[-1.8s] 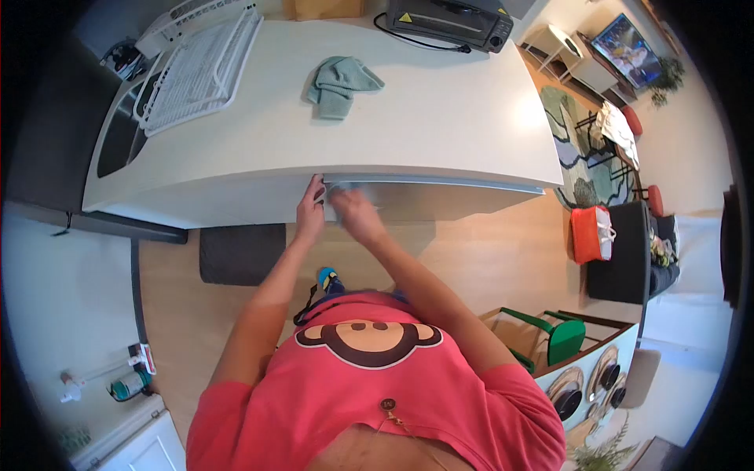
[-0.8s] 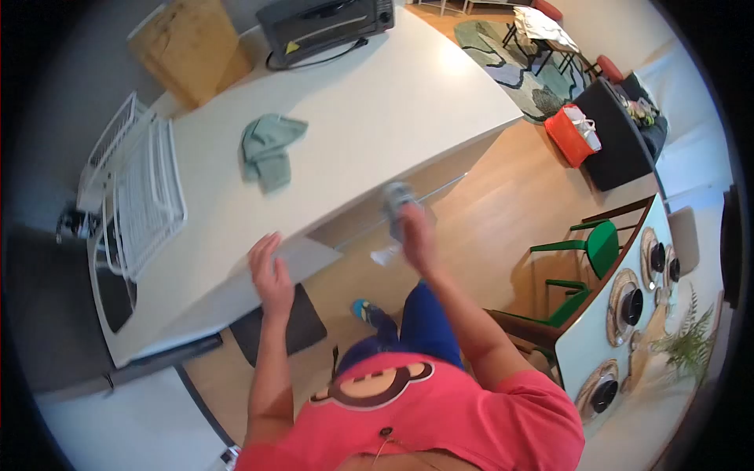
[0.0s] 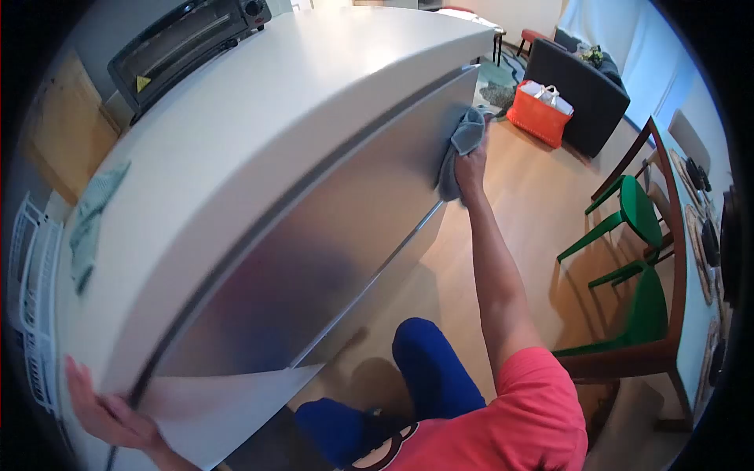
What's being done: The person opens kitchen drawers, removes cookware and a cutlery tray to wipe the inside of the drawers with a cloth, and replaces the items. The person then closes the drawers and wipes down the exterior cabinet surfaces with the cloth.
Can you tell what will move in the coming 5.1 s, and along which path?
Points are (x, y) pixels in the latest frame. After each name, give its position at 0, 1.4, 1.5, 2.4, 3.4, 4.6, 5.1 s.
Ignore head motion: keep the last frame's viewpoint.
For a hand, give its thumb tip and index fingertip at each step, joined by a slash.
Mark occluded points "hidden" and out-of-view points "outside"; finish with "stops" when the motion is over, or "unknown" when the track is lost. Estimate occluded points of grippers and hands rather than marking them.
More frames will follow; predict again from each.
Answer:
light blue cloth with white tag: (461, 148) (430, 157) (456, 122) (370, 180) (208, 389) (136, 462) outside
left hand: (102, 395)/(76, 365) (260, 377)/(210, 349) (264, 379)/(211, 353) outside outside outside (154, 470)/(142, 470)
right hand: (448, 139)/(464, 118) (432, 139)/(454, 111) (448, 99)/(459, 83) (360, 127)/(396, 101) (229, 402)/(207, 392) (131, 468)/outside outside

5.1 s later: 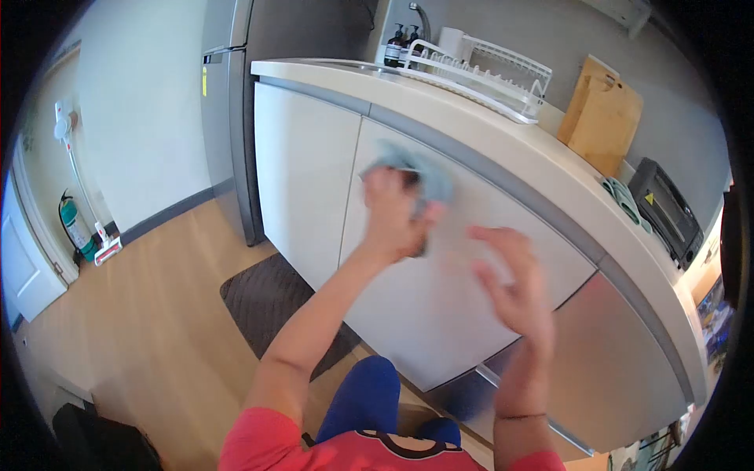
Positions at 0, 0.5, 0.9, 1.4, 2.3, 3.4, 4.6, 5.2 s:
light blue cloth with white tag: (410, 186) (400, 149) (396, 151) (393, 181) (359, 272) (483, 267) (464, 365) (405, 356)
left hand: (439, 209)/(422, 186) (430, 159)/(411, 132) (418, 151)/(399, 129) (427, 194)/(389, 168) (368, 261)/(352, 258) (507, 297)/(484, 265) (481, 345)/(487, 340) (413, 349)/(402, 345)
right hand: (478, 265)/(476, 235) (584, 195)/(597, 179) (579, 202)/(599, 187) (587, 202)/(599, 187) (604, 214)/(609, 193) (646, 202)/(643, 199) (642, 189)/(640, 180) (649, 200)/(651, 196)

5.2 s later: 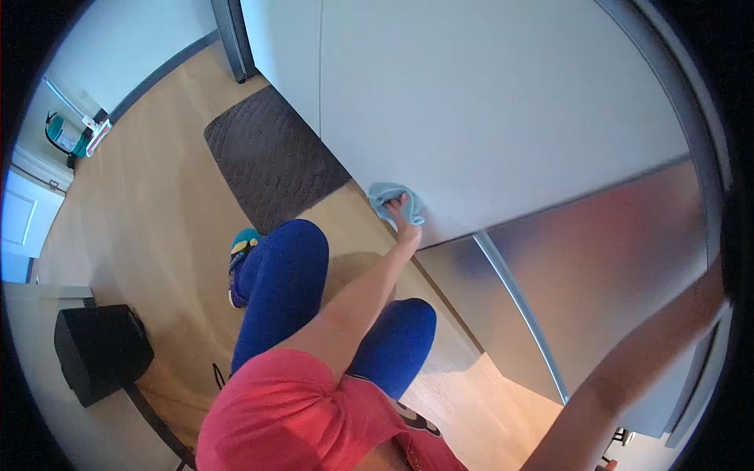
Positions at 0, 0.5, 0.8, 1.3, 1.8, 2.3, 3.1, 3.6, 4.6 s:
light blue cloth with white tag: (395, 203) (310, 110) outside (280, 38) outside outside outside outside (249, 21)
left hand: (404, 195)/(393, 188) (313, 100)/(321, 101) outside (293, 31)/(287, 26) outside outside outside outside (252, 16)/(247, 15)

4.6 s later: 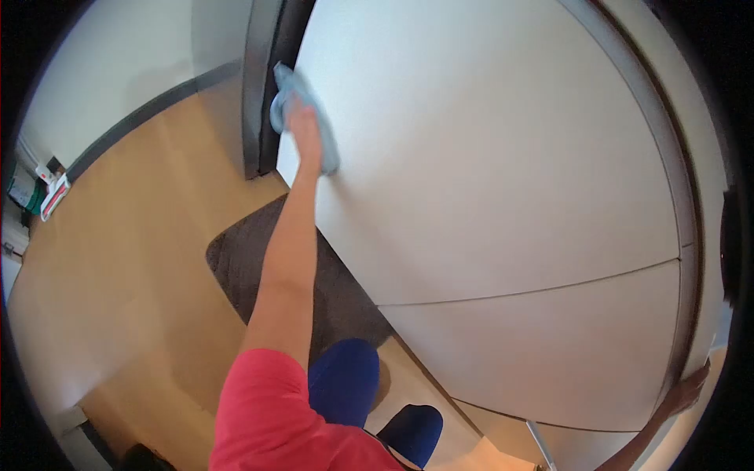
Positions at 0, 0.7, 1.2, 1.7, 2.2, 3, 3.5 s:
light blue cloth with white tag: (299, 115) (317, 130) (313, 109) (310, 211) (583, 147) (565, 146) (420, 219)
left hand: (309, 111)/(295, 99) (329, 136)/(314, 116) (321, 117)/(309, 98) (301, 195)/(297, 192) (587, 226)/(588, 163) (586, 225)/(586, 179) (456, 229)/(439, 209)

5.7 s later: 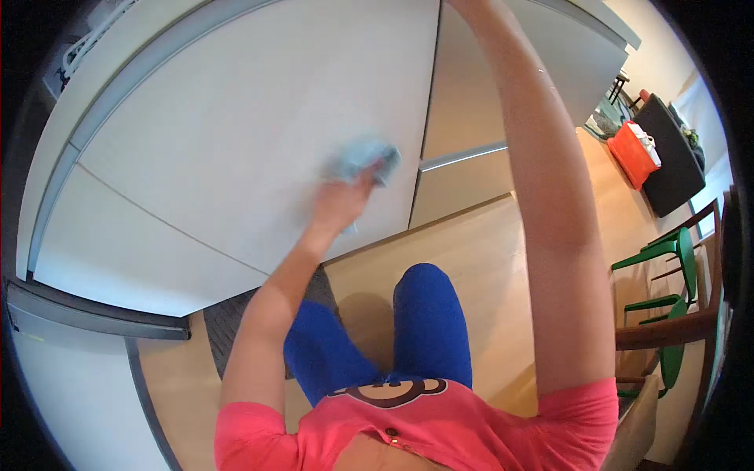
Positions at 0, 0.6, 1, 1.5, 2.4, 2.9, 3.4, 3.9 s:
light blue cloth with white tag: hidden (387, 189) (308, 119) (399, 191) (373, 35) (383, 134) (412, 27) (125, 139)

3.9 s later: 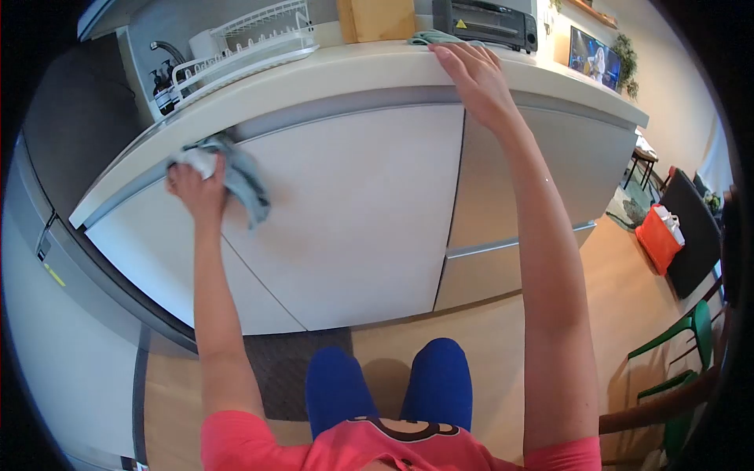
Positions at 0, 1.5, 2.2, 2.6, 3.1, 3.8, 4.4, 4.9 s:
light blue cloth with white tag: (224, 172) (523, 245) (463, 281) (494, 269) (521, 255) (448, 271) (574, 233) (453, 262)
left hand: (219, 156)/(200, 153) (479, 155)/(488, 118) (486, 156)/(479, 122) (482, 153)/(469, 127) (477, 142)/(469, 118) (491, 118)/(479, 98) (498, 119)/(475, 100) (498, 118)/(481, 101)
right hand: (442, 55)/(438, 42) (519, 247)/(525, 236) (479, 276)/(477, 270) (497, 255)/(500, 252) (521, 243)/(529, 238) (449, 276)/(449, 254) (574, 233)/(577, 222) (454, 274)/(452, 253)

